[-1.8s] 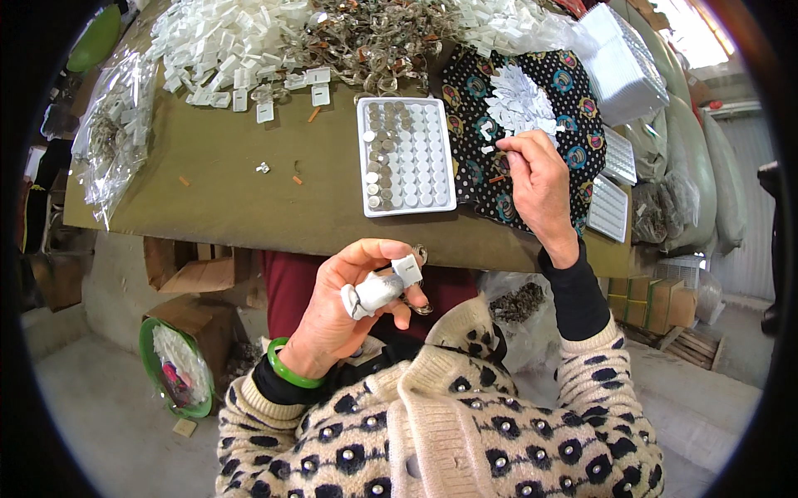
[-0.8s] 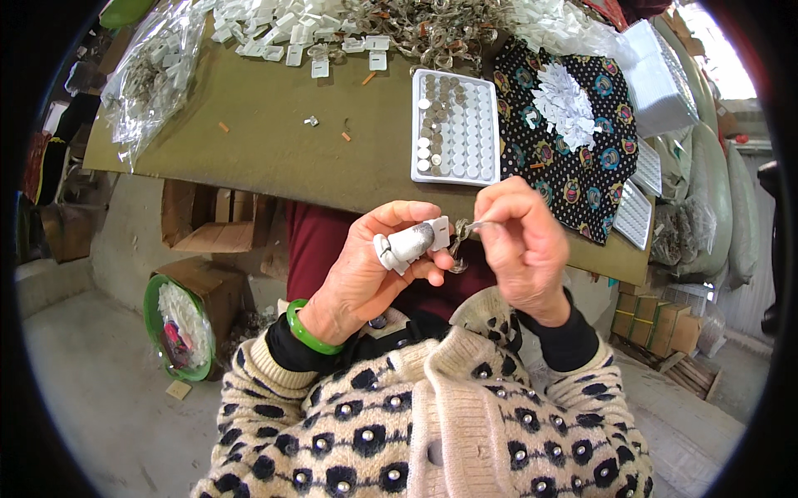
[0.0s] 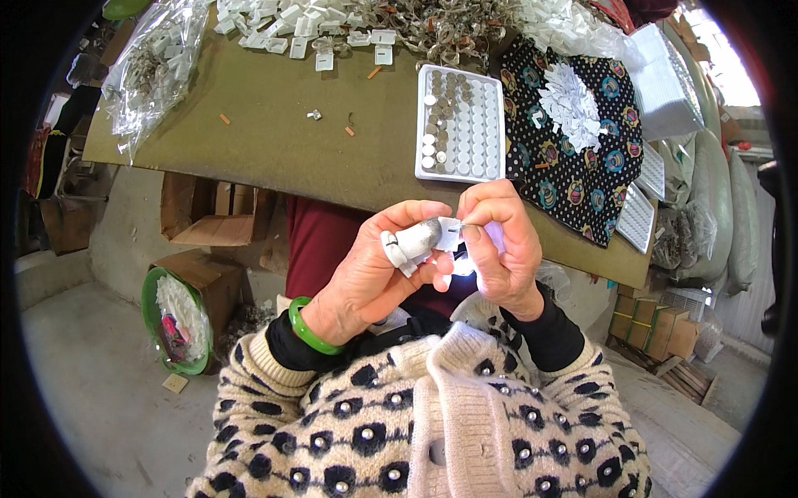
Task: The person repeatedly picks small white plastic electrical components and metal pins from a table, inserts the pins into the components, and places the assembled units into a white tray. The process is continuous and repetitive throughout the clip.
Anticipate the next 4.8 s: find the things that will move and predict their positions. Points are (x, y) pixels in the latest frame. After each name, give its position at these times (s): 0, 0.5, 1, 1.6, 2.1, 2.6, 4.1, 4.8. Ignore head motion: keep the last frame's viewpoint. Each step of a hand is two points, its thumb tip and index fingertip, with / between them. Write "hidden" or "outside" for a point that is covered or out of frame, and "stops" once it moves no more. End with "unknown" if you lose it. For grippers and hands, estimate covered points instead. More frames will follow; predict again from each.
white plastic battery case with coiled wire: (449, 234) (447, 233) (448, 238) (348, 192) hidden hidden hidden hidden
white hinged plastic case: (324, 57) (324, 57) (324, 57) (324, 57) (324, 57) (336, 54) (309, 128) (320, 119)
left hand: (417, 220)/(439, 208) (414, 214)/(441, 206) (421, 221)/(444, 213) (344, 168)/(342, 142) (169, 50)/(177, 26) (329, 66)/(322, 61) (339, 142)/(339, 122) (357, 133)/(344, 119)
right hand: (463, 229)/(469, 223) (471, 230)/(476, 224) (464, 233)/(467, 230) (479, 246)/(482, 240) (479, 237)/(483, 228) (457, 240)/(459, 231) (347, 53)/(338, 48) (476, 93)/(462, 87)

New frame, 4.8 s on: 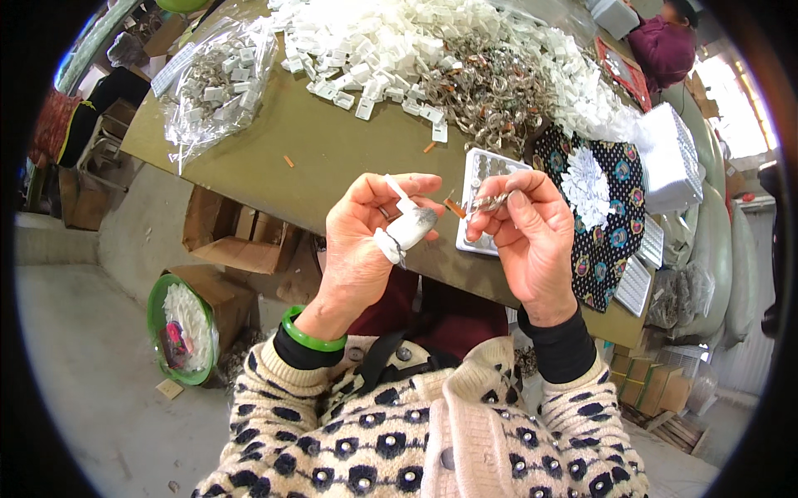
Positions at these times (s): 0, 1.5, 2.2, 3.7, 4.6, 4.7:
white hinged plastic case: (400, 195) (433, 248) (433, 254) (458, 251) (443, 253) (442, 253)
coiled wire with metal contacts: (484, 205) (467, 275) (463, 283) (471, 266) (461, 275) (460, 276)
left hand: (426, 211)/(414, 196) (445, 266)/(438, 245) (440, 269)/(446, 253) (454, 284)/(453, 252) (438, 265)/(442, 251) (432, 262)/(440, 252)
right hand: (520, 191)/(510, 184) (464, 280)/(475, 260) (474, 283)/(478, 278) (483, 270)/(479, 267) (464, 276)/(471, 274) (464, 276)/(470, 273)

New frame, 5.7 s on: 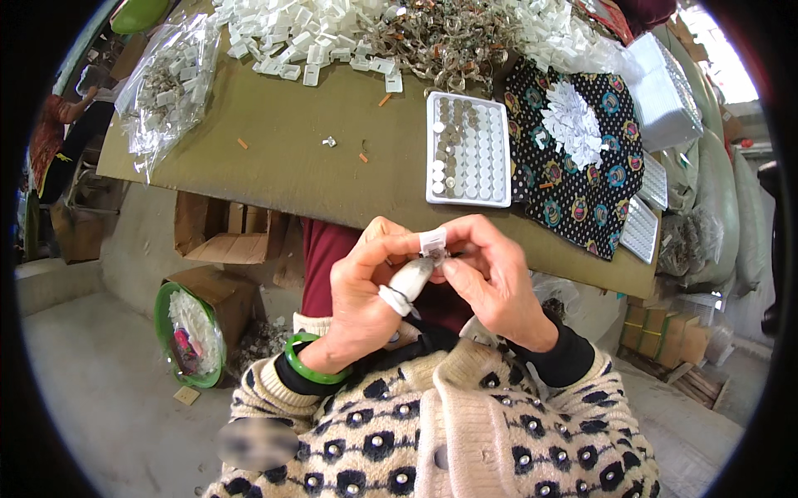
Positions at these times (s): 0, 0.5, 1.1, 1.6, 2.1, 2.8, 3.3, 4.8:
white hinged plastic case: (433, 245) (407, 212) (407, 206) (421, 191) (441, 200) (433, 202) (440, 188) (442, 216)
coiled wire with metal contacts: (438, 260) (415, 233) (417, 227) (425, 209) (442, 218) (443, 212) (443, 207) (444, 280)
silver button cell: hidden hidden (486, 138) (481, 149) (447, 213) (445, 208) (443, 205) hidden
silver button cell: hidden hidden hidden hidden hidden (469, 141) (483, 164) (442, 234)
left hand: (433, 267)/(434, 236) (411, 229)/(414, 213) (410, 216)/(412, 200) (419, 213)/(419, 183) (437, 227)/(435, 196) (423, 217)/(428, 197) (418, 207)/(432, 182) (424, 237)/(429, 222)
right hand: (445, 255)/(444, 238) (471, 111)/(474, 106) (495, 134)/(493, 126) (487, 158)/(488, 150) (460, 222)/(458, 202) (487, 159)/(477, 139) (487, 172)/(487, 163) (442, 229)/(451, 211)

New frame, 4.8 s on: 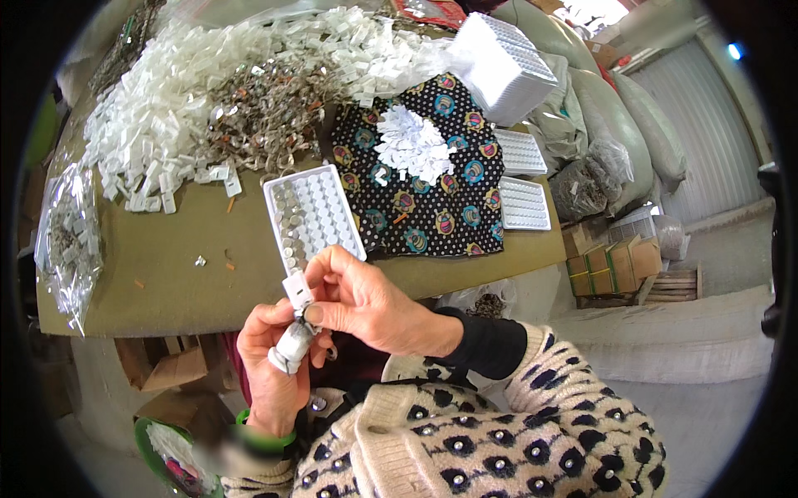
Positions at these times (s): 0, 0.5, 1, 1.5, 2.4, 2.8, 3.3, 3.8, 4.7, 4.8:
white hinged plastic case: (302, 299) (313, 297) (327, 304) (324, 319) (310, 316) (319, 312) (326, 314) (331, 316) stops
coiled wire with metal contacts: (328, 351) (337, 348) (339, 349) (340, 355) (326, 314) hidden hidden hidden hidden hidden
silver button cell: (307, 315) (316, 313) (326, 311) hidden hidden hidden hidden hidden hidden hidden
small white pull tab: hidden hidden hidden hidden (385, 176) (384, 188) (334, 308) (333, 313) (339, 317) hidden
left hand: (296, 322)/(294, 308) (297, 317)/(306, 299) (300, 318)/(311, 297) (301, 318)/(306, 305) (291, 322)/(300, 301) (294, 314)/(309, 290) (297, 312)/(317, 293) (294, 314)/(320, 294) (318, 319)/(329, 303) (321, 317)/(329, 302)
right hand: (303, 312)/(308, 291) (320, 285)/(304, 266) (331, 280)/(324, 272) (318, 327)/(302, 306) (389, 182)/(394, 177) (389, 190)/(389, 189) (349, 300)/(343, 299) (351, 303)/(341, 306) (349, 309)/(345, 308) (346, 312)/(341, 311)

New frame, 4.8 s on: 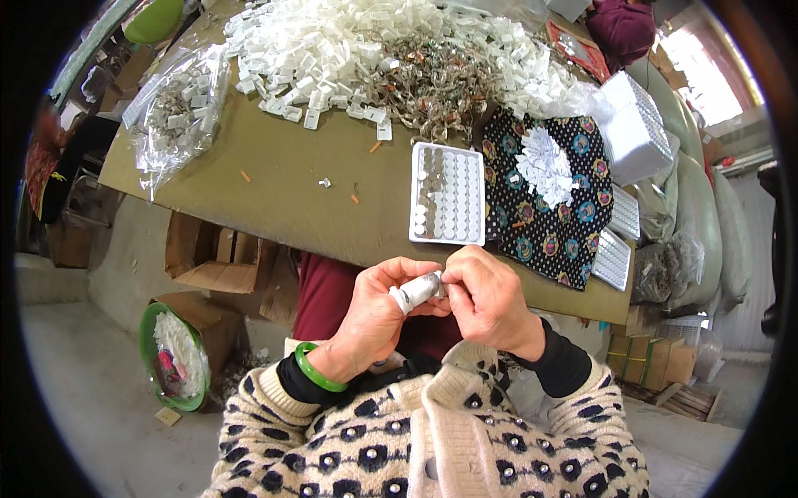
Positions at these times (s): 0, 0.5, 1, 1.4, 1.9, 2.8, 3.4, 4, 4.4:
white hinged plastic case: (438, 284) (412, 253) hidden hidden hidden (371, 250) hidden hidden hidden
coiled wire with metal contacts: hidden hidden hidden (470, 93) (494, 104) (424, 220) (416, 240) (417, 249) (419, 265)
left hand: (427, 277)/(437, 267) (400, 244)/(410, 234) (390, 240)/(402, 228) (378, 227)/(391, 219) (381, 229)/(391, 222) (412, 247)/(409, 220) (405, 253)/(405, 232) (393, 252)/(401, 251) (400, 268)/(405, 271)
right hand: (451, 281)/(452, 277) (438, 113)/(447, 108) (473, 71)/(472, 74) (479, 85)/(481, 85) (511, 89)/(509, 84) (428, 230)/(428, 197) (424, 247)/(420, 228) (425, 254)/(420, 244) (432, 268)/(429, 260)

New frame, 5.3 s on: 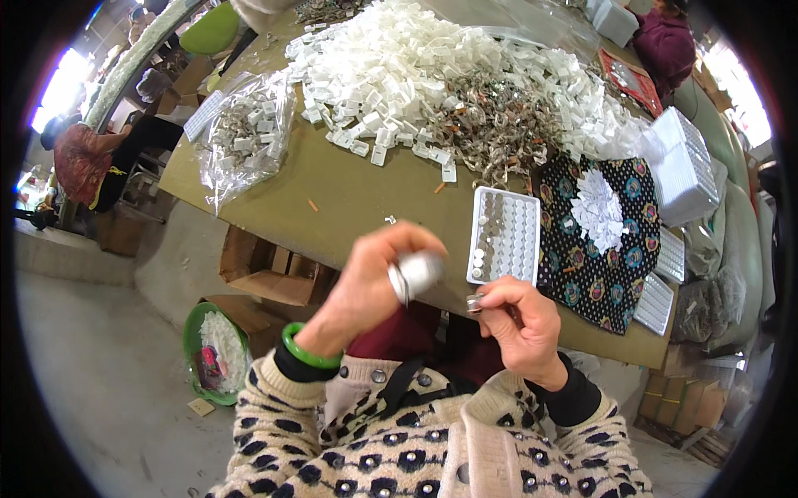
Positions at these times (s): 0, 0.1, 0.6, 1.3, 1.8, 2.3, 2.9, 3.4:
coiled wire with metal contacts: (475, 303) (485, 294) (481, 278) (503, 272) (493, 298) (480, 293) (473, 290) (470, 290)
white hinged plastic case: (379, 152) (379, 152) (387, 166) (483, 289) (474, 277) (468, 278) (465, 278) (450, 275)
left hand: (426, 253)/(429, 248) (391, 184)/(388, 178) (389, 160)/(386, 144) (465, 298)/(472, 280) (457, 298)/(466, 265) (468, 311)/(460, 282) (463, 294)/(453, 277) (439, 281)/(451, 260)
right hand: (480, 309)/(482, 303) (487, 304)/(489, 295) (489, 284)/(491, 276) (511, 279)/(510, 269) (501, 302)/(508, 294) (488, 305)/(489, 299) (483, 306)/(479, 300) (479, 294)/(484, 284)

